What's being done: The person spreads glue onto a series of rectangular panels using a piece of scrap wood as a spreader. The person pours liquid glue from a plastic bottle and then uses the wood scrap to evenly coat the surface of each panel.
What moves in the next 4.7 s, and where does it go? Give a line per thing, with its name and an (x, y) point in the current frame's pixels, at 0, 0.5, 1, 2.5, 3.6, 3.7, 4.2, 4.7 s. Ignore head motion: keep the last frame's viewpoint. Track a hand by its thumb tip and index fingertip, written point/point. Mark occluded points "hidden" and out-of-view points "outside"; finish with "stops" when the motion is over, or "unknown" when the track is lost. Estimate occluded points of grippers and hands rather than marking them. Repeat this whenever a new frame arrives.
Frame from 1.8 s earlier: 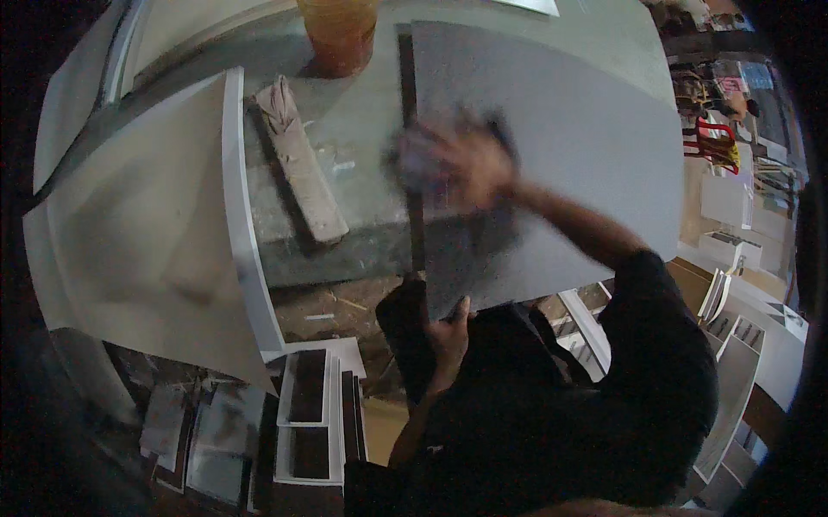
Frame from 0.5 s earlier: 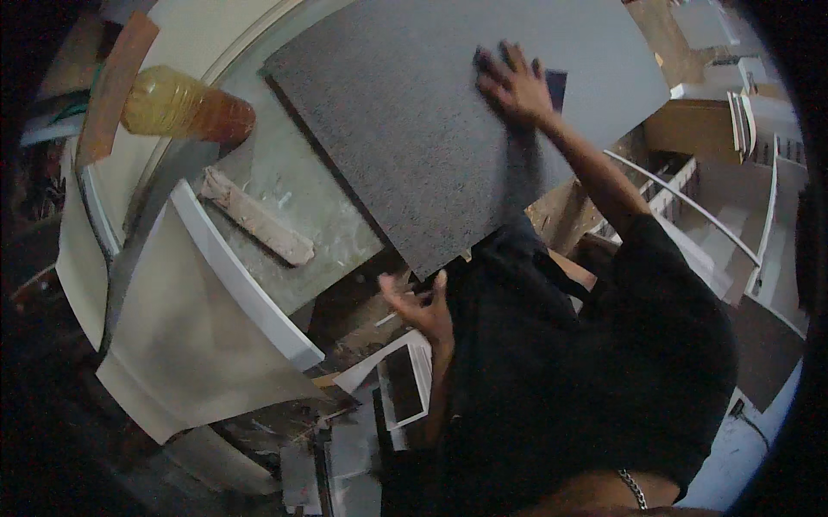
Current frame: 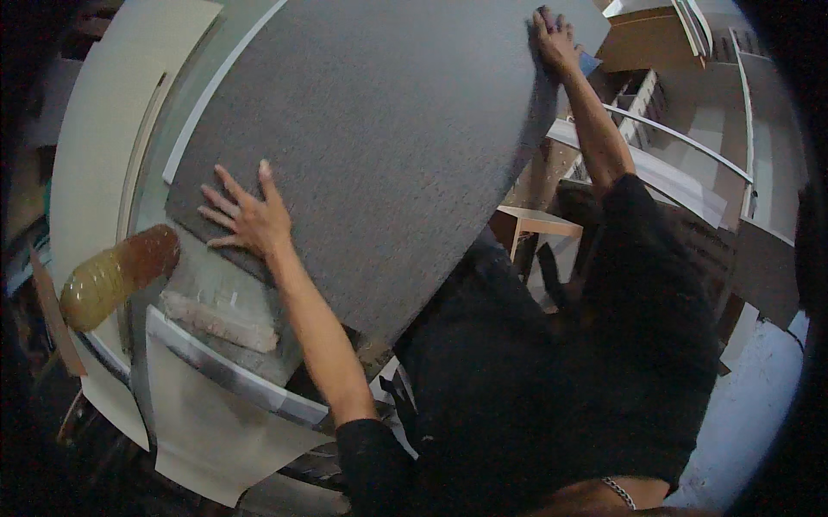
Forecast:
folded blue and red sandpaper: (569, 49) (572, 16) outside outside outside outside (505, 12) (355, 206)
left hand: (262, 168)/(212, 172) (236, 199)/(192, 216) (220, 233)/(199, 285) (224, 264)/(214, 300) (212, 262)/(201, 295) (210, 256)/(198, 290) (213, 251)/(201, 287) (206, 229)/(207, 254)
right hand: (503, 45)/(506, 26) outside outside outside outside outside (488, 43)/(462, 22) (377, 249)/(333, 245)

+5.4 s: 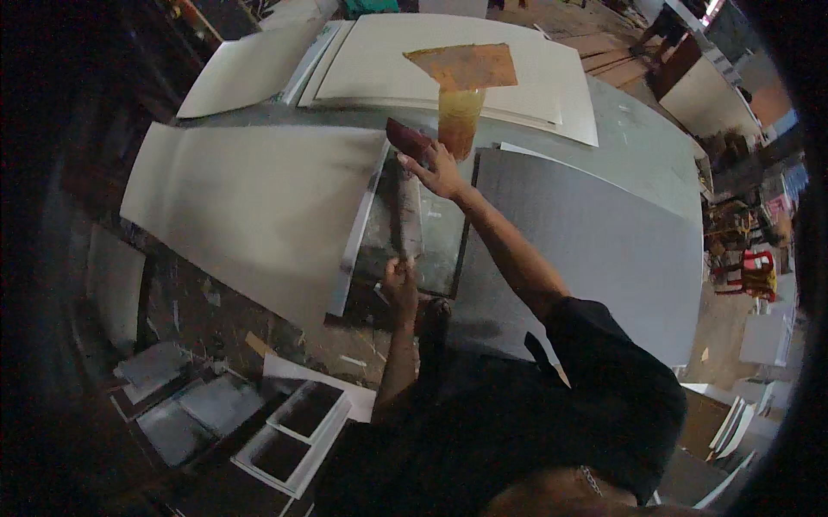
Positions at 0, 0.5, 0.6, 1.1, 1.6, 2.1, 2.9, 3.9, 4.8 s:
plastic glue bottle: (459, 119) (459, 119) (447, 113) (445, 123) (432, 135) (548, 219) (608, 345) (694, 307) (682, 221)
orange wood scrap spreader: (466, 66) (468, 69) (455, 63) (452, 67) (424, 72) (585, 182) (662, 330) (738, 316) (715, 357)
large gray rectangular panel: (589, 258) (589, 258) (573, 272) (579, 278) (581, 277) (585, 278) (578, 267) (566, 265) (566, 265)
left hand: (403, 260)/(408, 265) (472, 147)/(427, 114) (468, 129)/(423, 98) (458, 114)/(419, 94) (445, 123)/(398, 96) (546, 204)/(506, 155) (597, 333)/(570, 308) (676, 316)/(682, 280) (669, 231)/(685, 212)
right hand: (406, 166)/(418, 145) (536, 287)/(551, 268) (536, 323)/(561, 290) (479, 363)/(491, 317) (479, 355)/(496, 310) (517, 371)/(531, 324) (592, 372)/(597, 347) (715, 312)/(706, 306) (693, 363)/(689, 359)

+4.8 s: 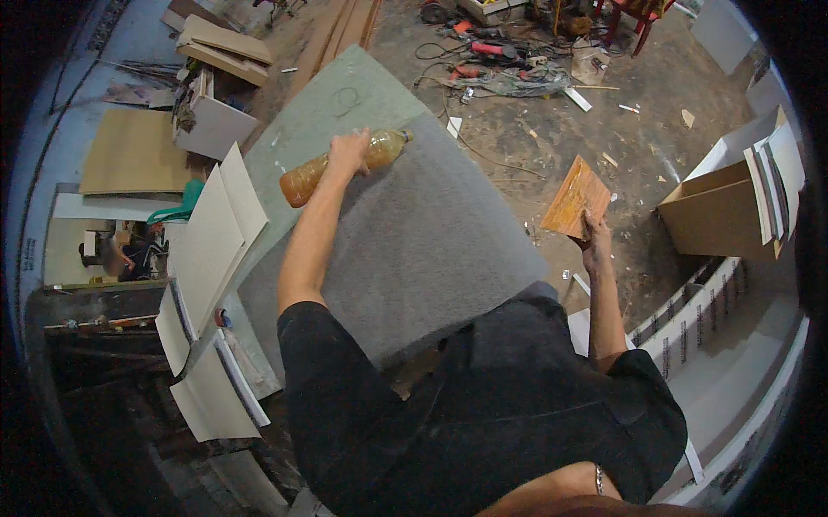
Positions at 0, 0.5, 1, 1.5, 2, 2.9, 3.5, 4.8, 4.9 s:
plastic glue bottle: (342, 167) (339, 164) (333, 163) (323, 158) (309, 193) (238, 324) (240, 325) (225, 340) (221, 341)
orange wood scrap spreader: (577, 200) (575, 208) (573, 209) (569, 211) (567, 209) (398, 241) (389, 250) (252, 277) (253, 276)
left hand: (362, 175)/(364, 130) (361, 171)/(361, 126) (356, 167)/(353, 128) (348, 156)/(344, 121) (333, 192)/(325, 158) (256, 316)/(242, 292) (258, 317)/(244, 292) (245, 334)/(229, 314) (241, 332)/(227, 314)
right hand: (588, 210)/(584, 207) (586, 218)/(581, 214) (585, 218)/(581, 214) (580, 221)/(578, 215) (580, 219)/(578, 213) (408, 253)/(416, 235) (398, 261)/(407, 244) (268, 268)/(255, 268) (268, 267)/(256, 267)

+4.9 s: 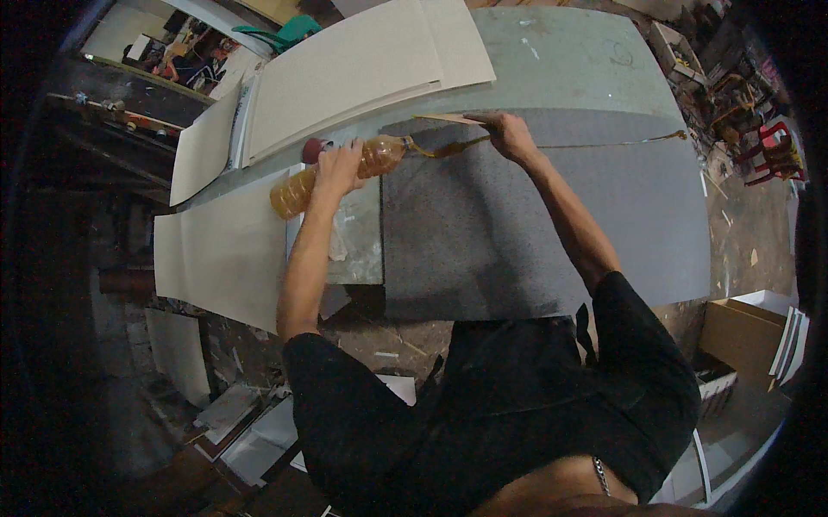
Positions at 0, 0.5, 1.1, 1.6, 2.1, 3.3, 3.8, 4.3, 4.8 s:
plastic glue bottle: (335, 174) (361, 146) (341, 148) (334, 168) (340, 165) stops
orange wood scrap spreader: (453, 120) (452, 103) (536, 208) (596, 208) (687, 197) (665, 161) (668, 134) (664, 144) (667, 130)
left hand: (360, 180)/(357, 145) (371, 164)/(356, 116) (358, 150)/(325, 129) (352, 158)/(312, 149) (445, 203)/(424, 192) unknown
right hand: (487, 124)/(469, 113) (489, 119)/(472, 103) (566, 208)/(545, 199) (610, 233)/(602, 219) (691, 215)/(684, 204) (677, 171)/(668, 152) (674, 146)/(669, 131) (673, 156)/(667, 139) (677, 143)/(670, 128)

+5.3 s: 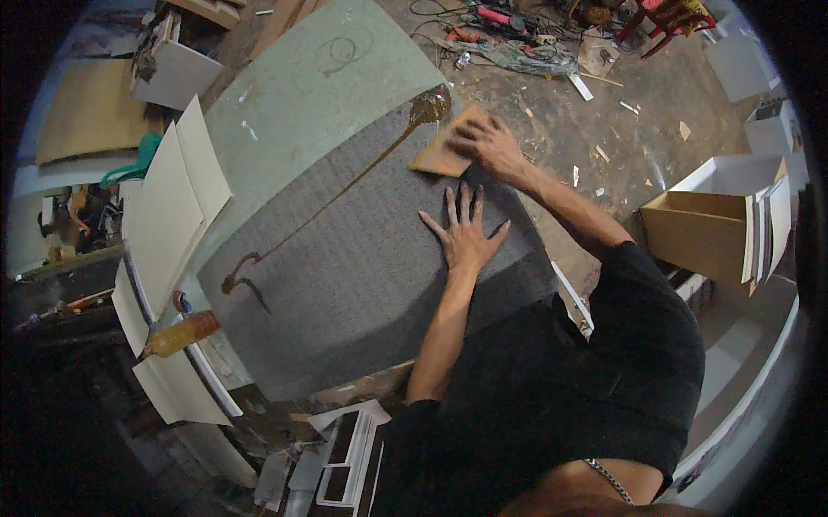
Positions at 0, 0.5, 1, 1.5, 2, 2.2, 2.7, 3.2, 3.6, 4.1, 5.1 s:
orange wood scrap spreader: (449, 145) (436, 113) (443, 120) (456, 137) (487, 187) (501, 212) (547, 291) (526, 213) (401, 109) (418, 261) (505, 147)
left hand: (507, 224)/(478, 185) (508, 223)/(479, 185) (539, 291)/(516, 239) (538, 296)/(512, 243) (509, 318)/(484, 274) (501, 315)/(477, 274) (498, 310)/(476, 270) (505, 313)/(477, 269) (509, 315)/(482, 272) (510, 312)/(479, 271) (496, 319)/(466, 278)
right hand: (472, 145)/(450, 133) (455, 116)/(437, 106) (465, 124)/(445, 113) (474, 140)/(460, 131) (513, 196)/(491, 181) (524, 225)/(503, 209) (566, 303)/(548, 289) (555, 234)/(537, 211) (424, 119)/(404, 106) (453, 263)/(433, 252) (511, 153)/(507, 149)

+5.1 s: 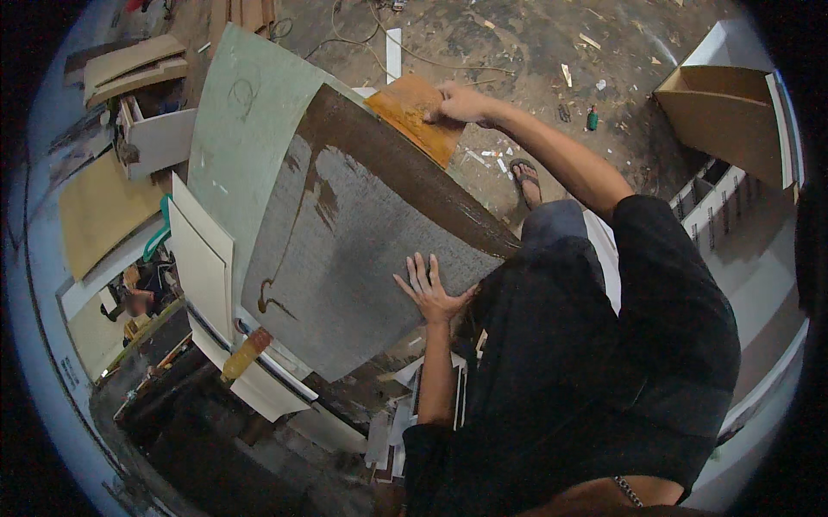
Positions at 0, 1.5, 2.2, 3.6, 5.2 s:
orange wood scrap spreader: (417, 115) (487, 181) (307, 129) (315, 141) (505, 257)
left hand: (476, 285)/(430, 256) (475, 285)/(431, 256) (480, 287)/(442, 248) (489, 285)/(450, 245) (438, 294)/(397, 266)
right hand: (423, 120)/(422, 114) (501, 183)/(494, 174) (336, 123)/(313, 119) (332, 138)/(318, 134) (531, 264)/(508, 258)

